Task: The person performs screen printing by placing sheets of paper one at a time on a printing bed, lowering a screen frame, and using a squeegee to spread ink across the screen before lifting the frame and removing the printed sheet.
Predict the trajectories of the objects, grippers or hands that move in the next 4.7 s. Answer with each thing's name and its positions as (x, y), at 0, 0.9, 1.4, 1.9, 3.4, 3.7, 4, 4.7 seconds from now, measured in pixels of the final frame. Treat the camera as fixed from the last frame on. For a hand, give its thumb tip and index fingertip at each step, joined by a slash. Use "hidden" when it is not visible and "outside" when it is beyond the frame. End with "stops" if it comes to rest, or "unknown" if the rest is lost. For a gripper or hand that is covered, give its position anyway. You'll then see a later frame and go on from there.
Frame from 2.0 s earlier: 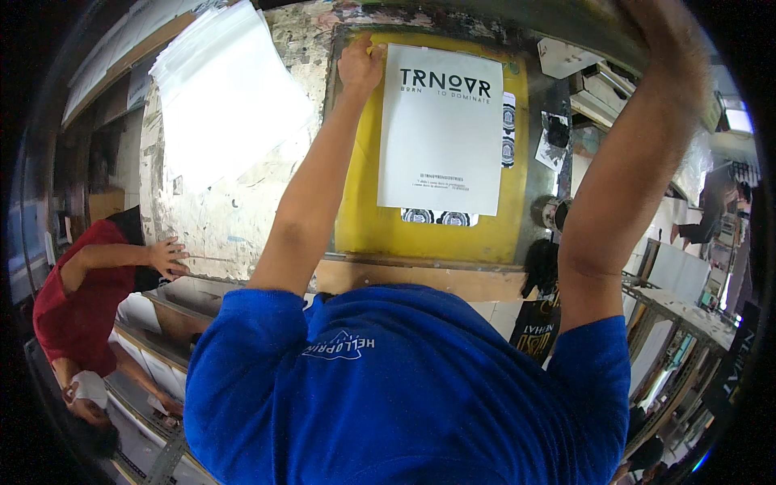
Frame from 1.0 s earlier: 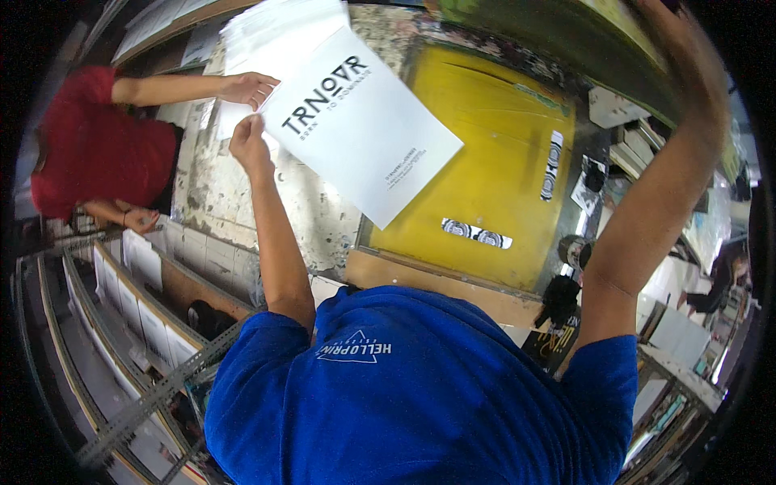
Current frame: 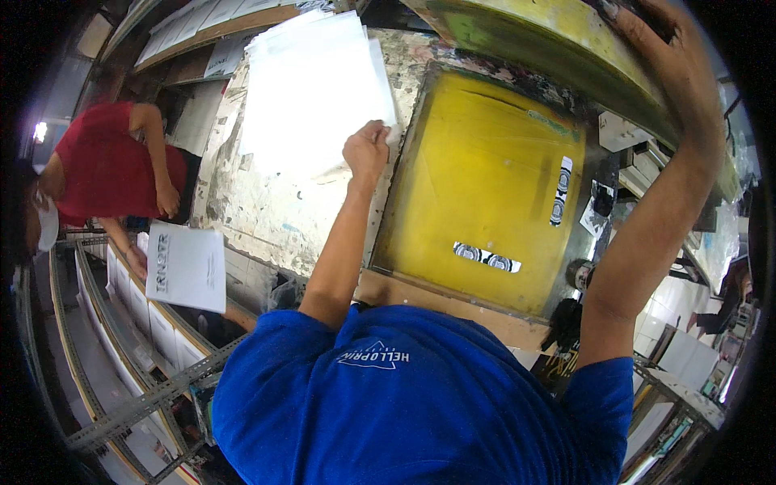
wooden screen printing frame: (564, 48) (583, 77) (592, 88) (523, 160) (496, 171) (508, 166) (517, 157) (575, 38)
ink-stained squeegee: (637, 15) hidden hidden (536, 216) (527, 99) (523, 173) (532, 237) (634, 31)
white sheet: (321, 99) (506, 171) (508, 179) hidden hidden hidden hidden (519, 170)
left hand: (386, 132)/(382, 128) (534, 234)/(545, 208) (536, 250)/(548, 223) (420, 226)/(378, 166) (414, 264)/(397, 224) (415, 256)/(396, 218) (408, 227)/(388, 193) (474, 103)/(469, 92)
right hand: (588, 15)/outside outside (598, 17)/outside (527, 223)/(527, 184) (517, 102)/(505, 79) (513, 176)/(501, 150) (504, 253)/(505, 202) (587, 11)/outside

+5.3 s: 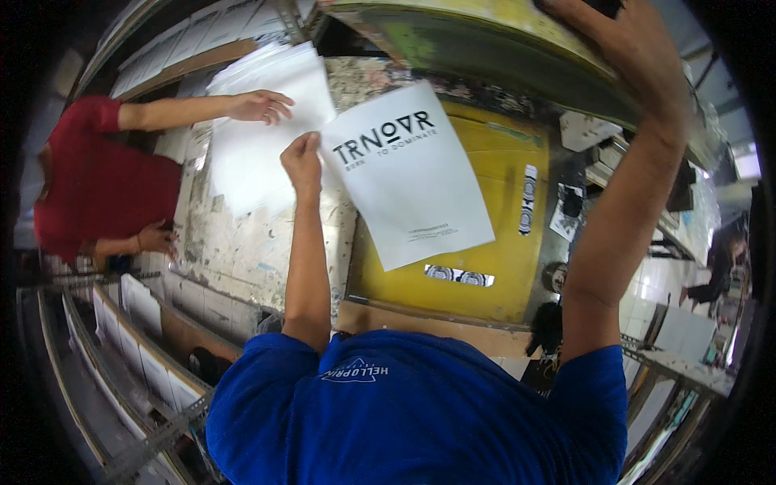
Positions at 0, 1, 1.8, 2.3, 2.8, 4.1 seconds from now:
wooden screen printing frame: (509, 46) (496, 53) (512, 69) (534, 79) (510, 96) (455, 189)
ink-stained squeegee: (594, 6) outside hidden hidden hidden (482, 118)
white sheet: (410, 176) (171, 285) (171, 285) hidden hidden hidden
white sheet: hidden (273, 136) (427, 178) (472, 195) (469, 211) (469, 211)
left hand: (315, 137)/(315, 134) (328, 149)/(323, 145) (438, 215)/(433, 183) (474, 237)/(478, 204) (469, 224)/(459, 178) (391, 285)/(369, 252)
right hand: outside (512, 12)/outside (513, 17)/outside (529, 4)/outside (528, 47)/(529, 21) (473, 119)/(466, 86)

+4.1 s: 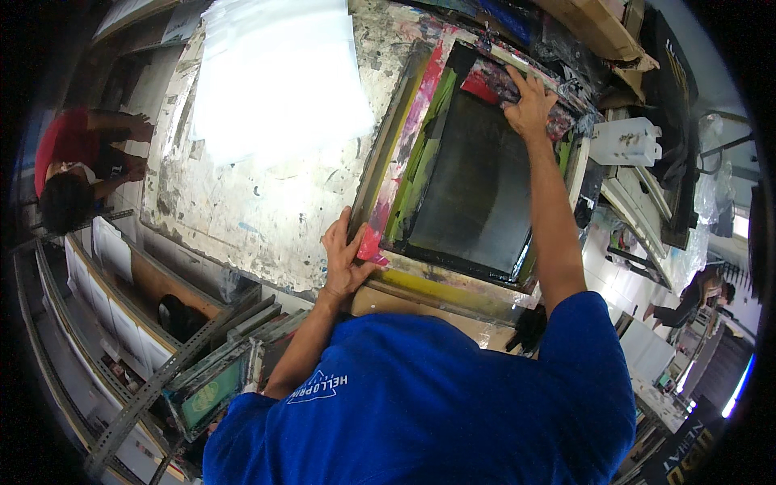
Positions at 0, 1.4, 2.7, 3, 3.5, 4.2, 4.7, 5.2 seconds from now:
wooden screen printing frame: (473, 172) (572, 163) (582, 68) (586, 64) (610, 70) (624, 105) (638, 138) (632, 151)
ink-stained squeegee: (515, 102) (636, 196) (667, 50) (669, 48) (690, 62) hidden hidden hidden
white sheet: (504, 221) (504, 221) (311, 141) (305, 164) (305, 164) (305, 164) hidden hidden
white sheet: hidden hidden hidden hidden (279, 89) (416, 149) (491, 181) (489, 188)
left hand: (385, 263)/(366, 223) (419, 143)/(389, 96) (204, 157)/(201, 158) (333, 106)/(319, 90) (341, 93)/(335, 91) (437, 208)/(443, 184) (487, 246)/(506, 226) (483, 258)/(504, 239)
right hand: (505, 100)/(508, 64) (628, 208)/(657, 135) (687, 90)/(682, 38) (688, 89)/(681, 36) unknown

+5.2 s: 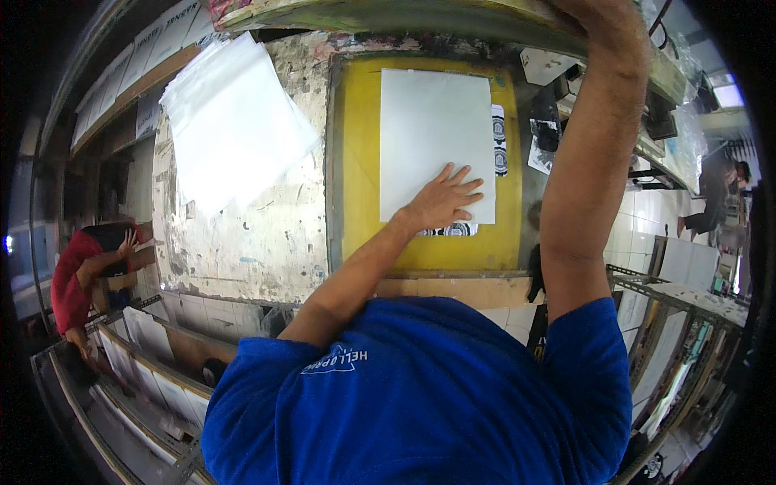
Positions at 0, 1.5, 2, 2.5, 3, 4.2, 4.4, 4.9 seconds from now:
wooden screen printing frame: (455, 15) (424, 144) (423, 138) (436, 124) (440, 14) outside outside outside
ink-stained squeegee: hidden (445, 72) (439, 57) (467, 194) hidden outside outside outside
white sheet: (436, 145) hidden hidden hidden (122, 289) stops
left hand: (469, 218)/(483, 192) (374, 254)/(345, 220) (376, 258)/(345, 222) (367, 237)/(325, 202) (369, 65)/(358, 57) (185, 207)/(180, 221) (225, 162)/(208, 162) (302, 129)/(293, 126)
right hand: outside (438, 77)/(421, 44) (434, 63)/(414, 44) (456, 208)/(428, 168) outside outside unknown

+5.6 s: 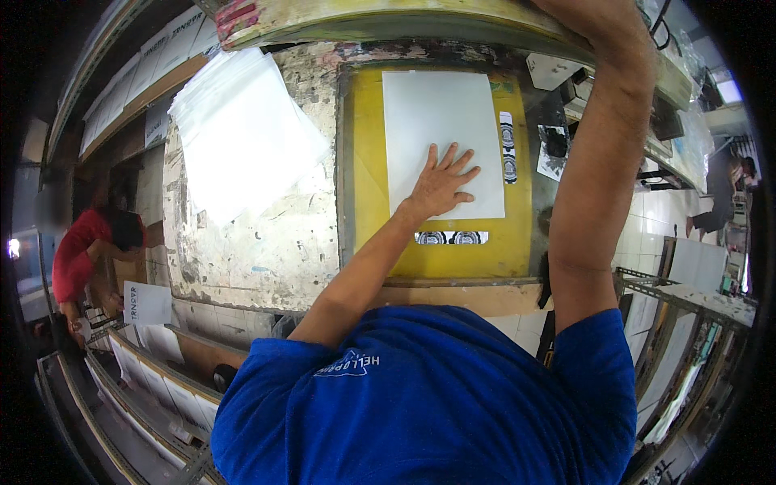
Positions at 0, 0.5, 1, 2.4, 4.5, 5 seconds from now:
wooden screen printing frame: (461, 22) (460, 30) (438, 134) (431, 145) hidden (432, 12)
ink-stained squeegee: hidden hidden (468, 185) (446, 52) hidden hidden
white sheet: (443, 143) (446, 157) hidden hidden (394, 134) (263, 203)
left hand: (474, 204)/(478, 173) (473, 219)/(480, 187) (374, 237)/(308, 185) (387, 266)/(356, 232) (314, 98)/(315, 98) (198, 246)/(199, 246)
right hand: outside outside (463, 191)/(446, 152) (434, 59)/(413, 40) unknown

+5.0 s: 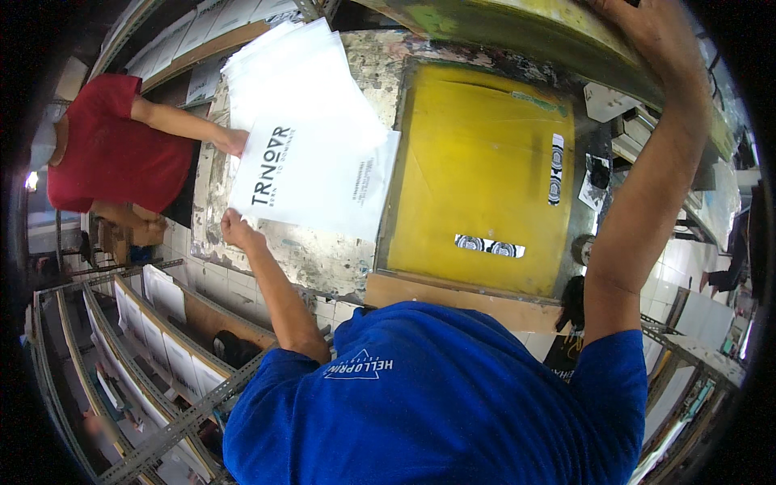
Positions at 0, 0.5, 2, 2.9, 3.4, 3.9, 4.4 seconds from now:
wooden screen printing frame: (533, 32) (514, 28) (565, 50) (529, 103) (495, 150) (489, 160) (484, 154)
ink-stained squeegee: hidden outside hidden (570, 75) (499, 232) (508, 120) (512, 62)
white sheet: (315, 176) (216, 212) hidden hidden hidden hidden hidden
white sheet: hidden (303, 117) (498, 163) (505, 178) hidden hidden hidden
left hand: (231, 208)/(232, 208) (353, 138)/(342, 129) (499, 214)/(511, 181) (464, 189)/(411, 120) (420, 252)/(397, 214) (421, 260)/(397, 224) (422, 263)/(396, 224)
right hand: outside outside outside (565, 94)/(561, 42) (486, 236)/(475, 200) (501, 127)/(489, 90) (496, 62)/(485, 39)

